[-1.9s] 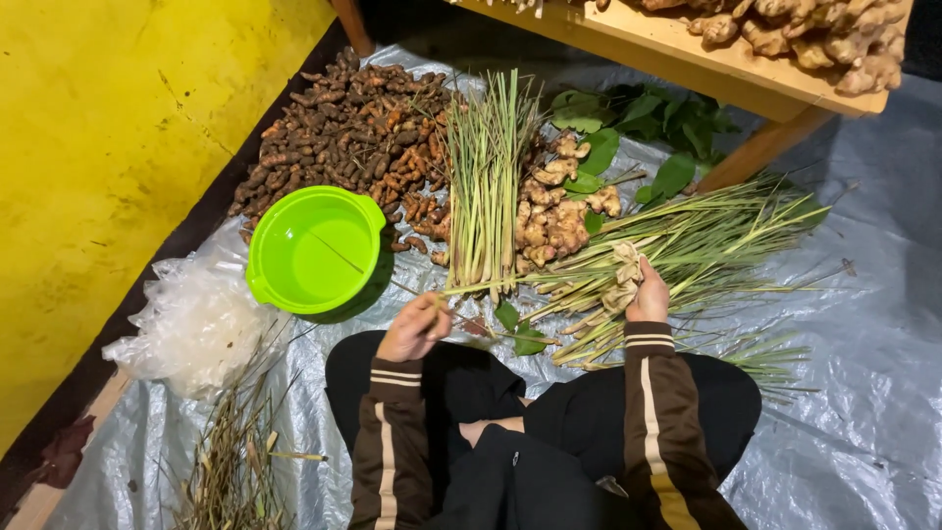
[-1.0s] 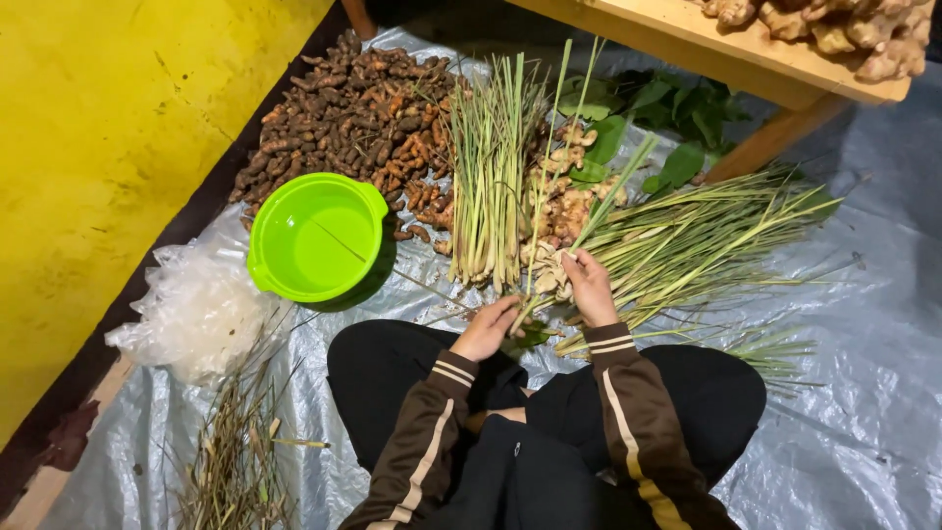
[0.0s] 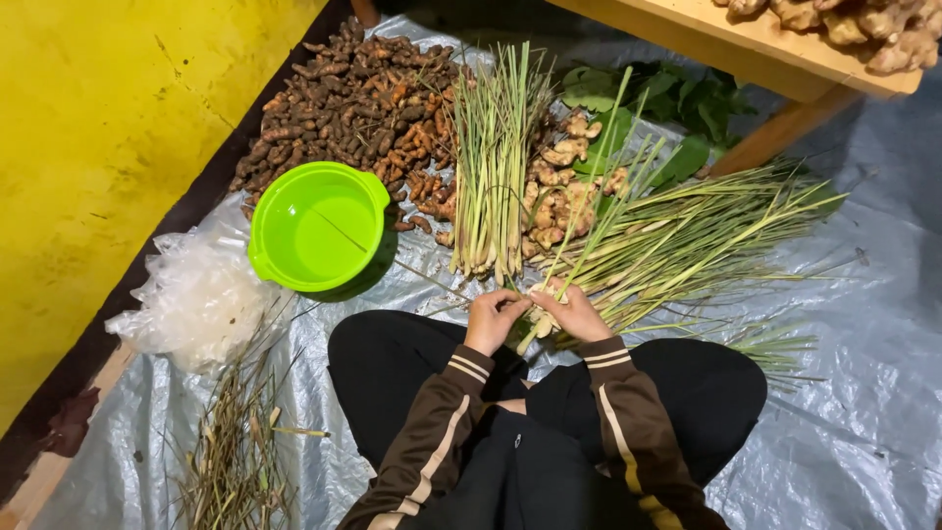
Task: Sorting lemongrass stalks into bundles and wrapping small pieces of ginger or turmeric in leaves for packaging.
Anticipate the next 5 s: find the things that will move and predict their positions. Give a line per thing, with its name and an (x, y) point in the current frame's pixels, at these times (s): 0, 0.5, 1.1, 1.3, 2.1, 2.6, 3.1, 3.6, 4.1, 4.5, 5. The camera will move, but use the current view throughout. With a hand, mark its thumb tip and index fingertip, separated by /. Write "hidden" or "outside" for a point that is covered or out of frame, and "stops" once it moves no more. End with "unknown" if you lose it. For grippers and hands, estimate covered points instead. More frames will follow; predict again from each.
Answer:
beige wiping cloth: (546, 309) (548, 312) (549, 304) (544, 306) (564, 327) (563, 302) (546, 292) (538, 300) (537, 298) (521, 310) (543, 284)
few lemongrass stalks: (578, 228) (584, 228) (625, 229) (624, 238) (540, 240) (584, 268) (589, 246) (574, 252) (558, 240) (544, 233) (560, 234)
left hand: (529, 307)/(524, 303) (529, 300)/(527, 305) (528, 297)/(525, 305) (516, 290)/(514, 297) (468, 314)/(471, 318) (460, 276)/(445, 257) (524, 311)/(532, 299) (503, 303)/(515, 294) (513, 304)/(520, 296) (505, 304)/(507, 295) (511, 305)/(510, 301)
right hand: (534, 296)/(536, 294) (536, 311)/(538, 295) (529, 313)/(537, 298) (524, 319)/(535, 305) (563, 346)/(550, 335) (549, 305)/(547, 282) (531, 272)/(556, 256) (536, 293)/(534, 279) (559, 272)/(544, 273) (517, 297)/(519, 295) (549, 270)/(553, 267)

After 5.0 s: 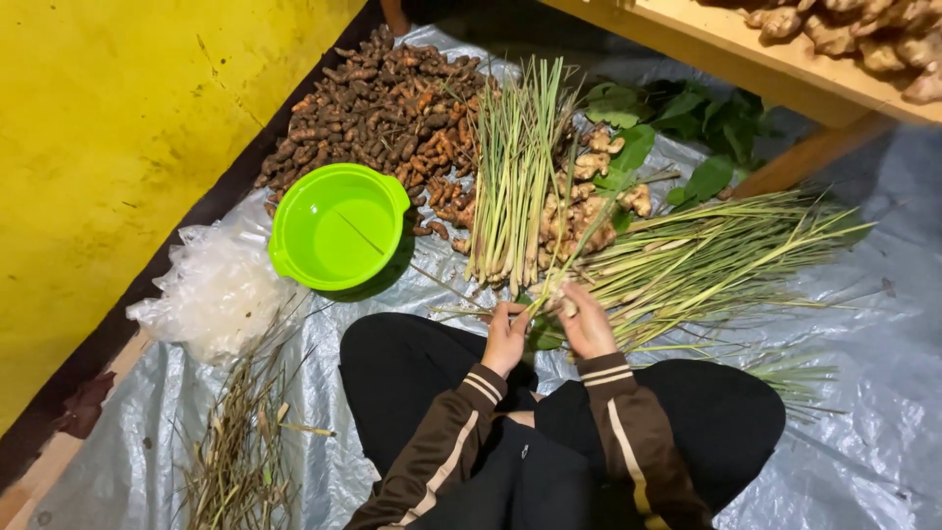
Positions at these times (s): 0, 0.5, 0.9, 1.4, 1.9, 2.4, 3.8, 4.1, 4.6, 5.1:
beige wiping cloth: (558, 294) (547, 278) (552, 273) (534, 312) (531, 323) (540, 326) (629, 293) (625, 296) (599, 294) (588, 295)
few lemongrass stalks: (577, 246) (579, 235) (586, 226) (567, 223) (564, 174) (533, 172) (534, 173) (534, 178) hidden hidden
left hand: (525, 315)/(524, 311) (528, 316)/(527, 309) (517, 300)/(518, 305) (522, 297)/(528, 283) (529, 268)/(533, 260) (521, 267)/(530, 264) (511, 302)/(545, 287) (515, 325)/(534, 286) (533, 282)/(523, 276) (534, 262)/(525, 268)
right hand: (565, 281)/(569, 278) (551, 269)/(564, 274) (557, 263)/(576, 256) (530, 297)/(532, 286) (521, 320)/(523, 301) (538, 312)/(535, 298) (633, 294)/(648, 274) (625, 298)/(640, 276) (606, 295)/(612, 274) (596, 306)/(598, 281)

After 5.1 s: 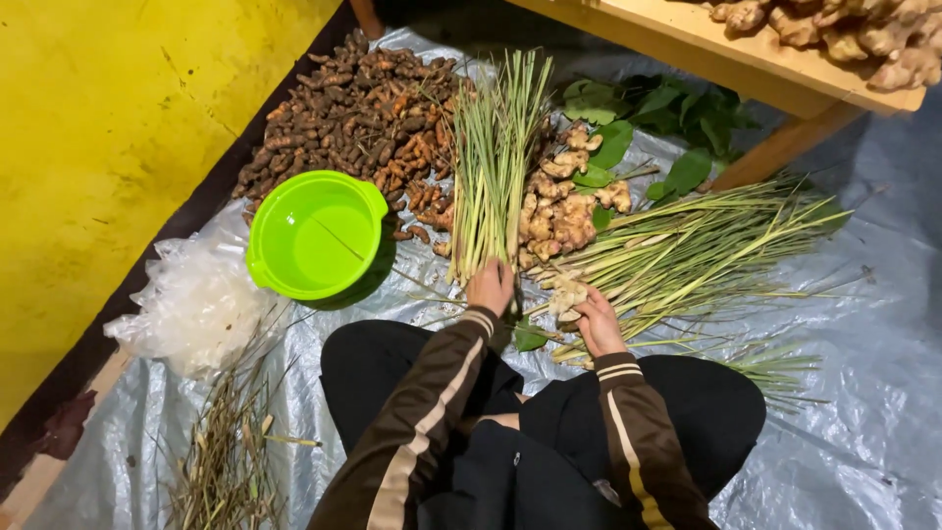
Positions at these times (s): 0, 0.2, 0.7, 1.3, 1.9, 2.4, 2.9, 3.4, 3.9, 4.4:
beige wiping cloth: (567, 296) (563, 302) (609, 290) (612, 290) (613, 286) (541, 296) (511, 313) (538, 304) (526, 299) (518, 305)
few lemongrass stalks: hidden hidden hidden hidden (652, 252) (562, 211) (540, 213) (541, 207) (543, 216) (586, 242)
left hand: (511, 264)/(503, 270) (493, 232)/(486, 228) (543, 298)/(543, 287) (566, 296)/(572, 274) (550, 295)/(547, 300) (508, 308)/(515, 304) (501, 309)/(507, 302) (502, 306)/(506, 298) (502, 308)/(506, 302) (510, 322)/(518, 316)
right hand: (575, 307)/(576, 282) (573, 302)/(577, 287) (623, 281)/(629, 287) (631, 282)/(634, 292) (635, 279)/(630, 288) (547, 294)/(551, 292) (518, 310)/(524, 302) (573, 286)/(562, 296) (531, 303)/(536, 302) (520, 311)/(525, 303)

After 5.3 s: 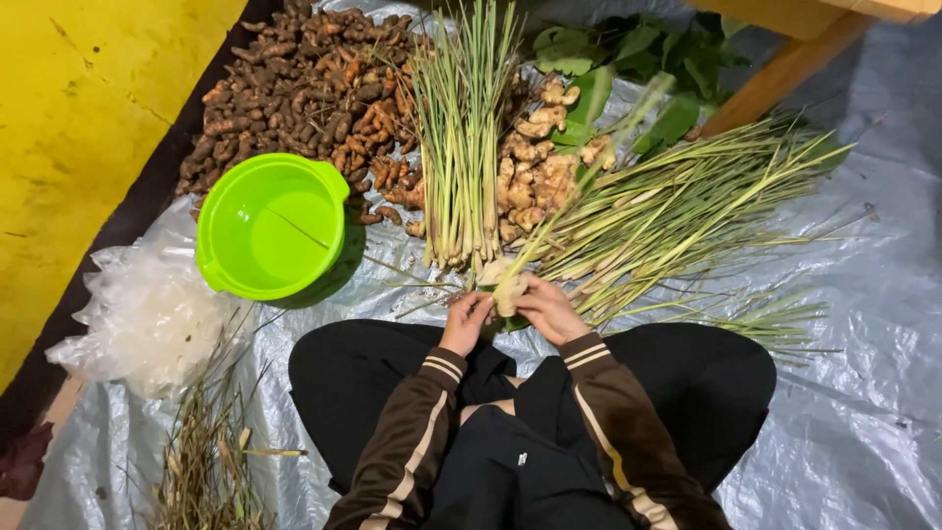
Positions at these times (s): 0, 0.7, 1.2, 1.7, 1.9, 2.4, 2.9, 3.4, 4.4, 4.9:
beige wiping cloth: (503, 283) (523, 272) (533, 262) (498, 286) (504, 293) (500, 302) (493, 313) (512, 284) (552, 253) (567, 242)
few lemongrass stalks: (567, 209) (584, 226) (577, 237) (568, 230) (566, 217) (414, 204) (452, 201) (486, 209) (575, 252) (579, 247)
left hand: (490, 300)/(497, 301) (501, 306)/(506, 305) (499, 303)/(501, 296) (493, 292)/(488, 291) (498, 286)/(486, 264) (489, 282)/(491, 272) (481, 276)/(491, 268) (487, 280)/(493, 274) (502, 297)/(511, 304) (500, 295)/(508, 304)
right hand: (512, 300)/(511, 281) (526, 272)/(535, 272) (540, 262)/(545, 261) (509, 289)/(510, 286) (504, 296)/(506, 285) (492, 312)/(498, 291) (495, 302)/(488, 287) (527, 273)/(534, 258) (559, 251)/(561, 247) (580, 247)/(580, 251)

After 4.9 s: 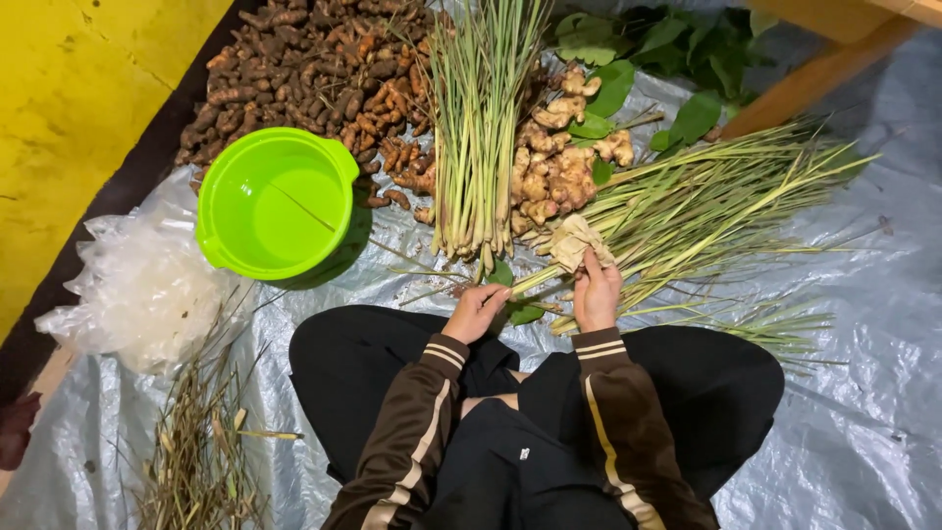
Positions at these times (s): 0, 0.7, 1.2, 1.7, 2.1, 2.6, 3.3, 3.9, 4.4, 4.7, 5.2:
beige wiping cloth: (577, 241) (503, 278) (512, 271) (514, 275) (573, 248) (507, 292) (587, 254) (579, 259) (512, 283) (517, 277) (498, 305)
few lemongrass stalks: (589, 247) (577, 217) (573, 225) (567, 228) (546, 217) (575, 224) (588, 253) (583, 253) (569, 225) (561, 215) (496, 178)
left hand: (506, 292)/(513, 301) (494, 284)/(497, 281) (502, 294)/(502, 289) (496, 290)/(495, 286) (486, 278)/(485, 275) (496, 292)/(497, 285) (503, 291)/(502, 287) (494, 288)/(494, 285) (497, 289)/(498, 286) (500, 293)/(501, 288) (491, 278)/(491, 268)
right hand: (590, 247)/(589, 251) (499, 302)/(505, 299) (525, 268)/(524, 266) (523, 272)/(532, 281) (567, 254)/(574, 249) (506, 287)/(510, 287) (605, 247)/(600, 243) (586, 248)/(585, 250) (512, 283)/(511, 280) (508, 288)/(509, 278) (495, 298)/(510, 308)

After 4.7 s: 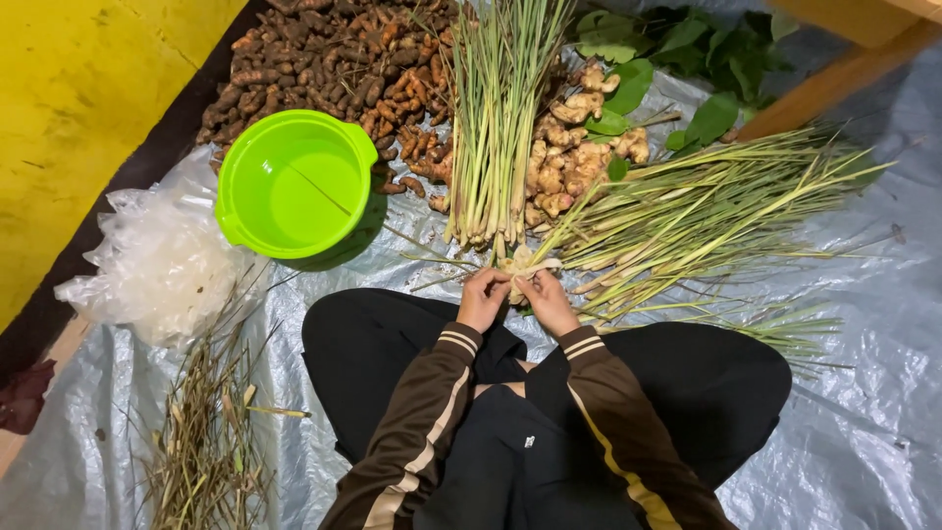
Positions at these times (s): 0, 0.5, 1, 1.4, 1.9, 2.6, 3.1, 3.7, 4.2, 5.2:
beige wiping cloth: (527, 271) (508, 298) (507, 306) (513, 292) (606, 268) (626, 273) (633, 271) (595, 262) (517, 290) (522, 283)
few lemongrass stalks: (574, 211) (511, 170) (518, 129) (517, 89) hidden hidden hidden hidden hidden hidden
few lemongrass stalks: hidden hidden hidden hidden hidden (677, 219) (680, 224) (622, 210) (597, 215) (606, 211)
left hand: (510, 286)/(511, 280) (502, 270)/(502, 260) (506, 215)/(520, 226) (489, 177)/(489, 146) (500, 200)/(501, 170) (584, 271)/(585, 257) (588, 277)/(581, 273) (527, 263)/(534, 269) (506, 290)/(514, 284) (507, 287)/(509, 279)
right hand: (518, 281)/(519, 272) (505, 290)/(519, 301) (503, 282)/(512, 300) (518, 271)/(518, 288) (641, 260)/(632, 255) (665, 267)/(661, 266) (658, 263)/(658, 263) (623, 246)/(612, 242) (515, 281)/(514, 275) (521, 278)/(522, 273)

